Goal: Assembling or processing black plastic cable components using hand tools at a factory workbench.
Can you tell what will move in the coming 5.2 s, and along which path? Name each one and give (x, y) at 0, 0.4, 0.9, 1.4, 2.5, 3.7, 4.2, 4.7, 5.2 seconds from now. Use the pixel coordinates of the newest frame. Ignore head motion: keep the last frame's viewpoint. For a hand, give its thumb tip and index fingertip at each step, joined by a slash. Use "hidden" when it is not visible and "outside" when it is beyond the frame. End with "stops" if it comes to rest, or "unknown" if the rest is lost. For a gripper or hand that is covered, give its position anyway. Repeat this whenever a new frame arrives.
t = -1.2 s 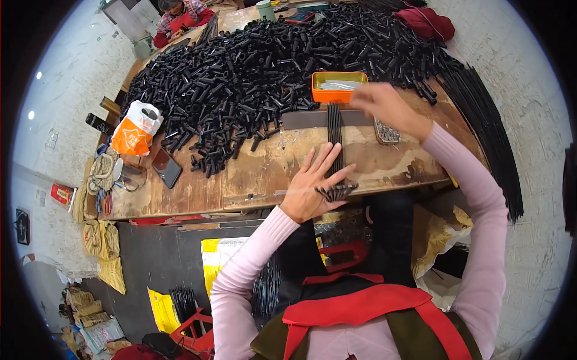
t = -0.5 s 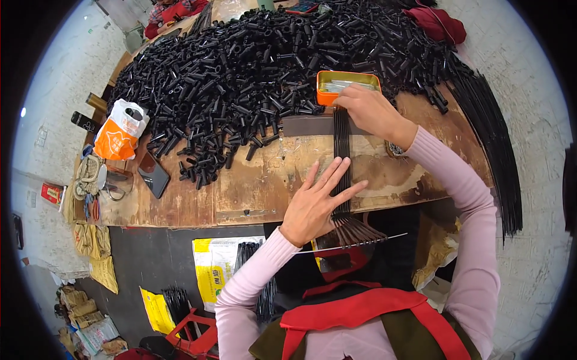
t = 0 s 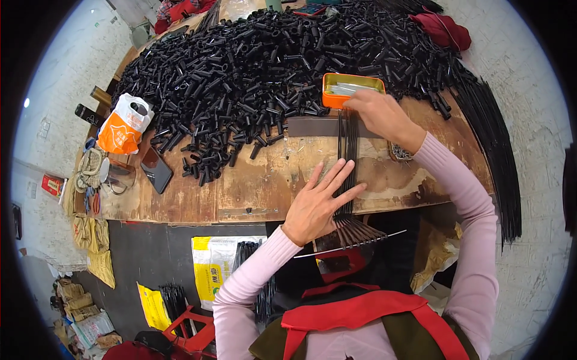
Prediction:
bundle of black umbrella ribs: (345, 184) (347, 183) (346, 185) (344, 186) (346, 187) (341, 210) stops
thin silver wire pin: hidden hidden (357, 112) (355, 111) (345, 111) (340, 119) stops
left hand: (333, 202)/(366, 183) (340, 206)/(364, 184) (348, 212)/(362, 185) (332, 209)/(360, 184) (336, 206)/(364, 183) (327, 214)/(359, 193) stops
right hand: (363, 108)/(351, 104) (359, 84)/(359, 83) (375, 120)/(365, 111) (379, 124)/(363, 111) (360, 113)/(356, 109) (368, 119)/(355, 110) (369, 122)/(357, 113) (356, 116)/(351, 110) (360, 116)/(355, 112)

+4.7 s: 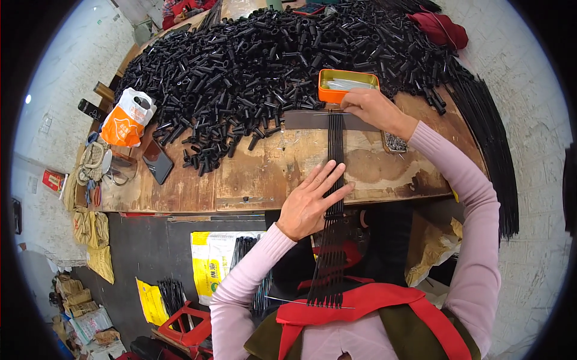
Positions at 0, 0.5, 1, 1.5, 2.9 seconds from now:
bundle of black umbrella ribs: (335, 202) (335, 203) (335, 203) (336, 203) (373, 114)
left hand: (321, 205)/(353, 183) (320, 205)/(352, 184) (321, 205)/(353, 184) (328, 208)/(353, 184) (343, 120)/(354, 124)
right hand: (350, 111)/(345, 105) (353, 110)/(349, 107) (353, 110)/(347, 107) (349, 111)/(346, 107) (376, 149)/(364, 153)

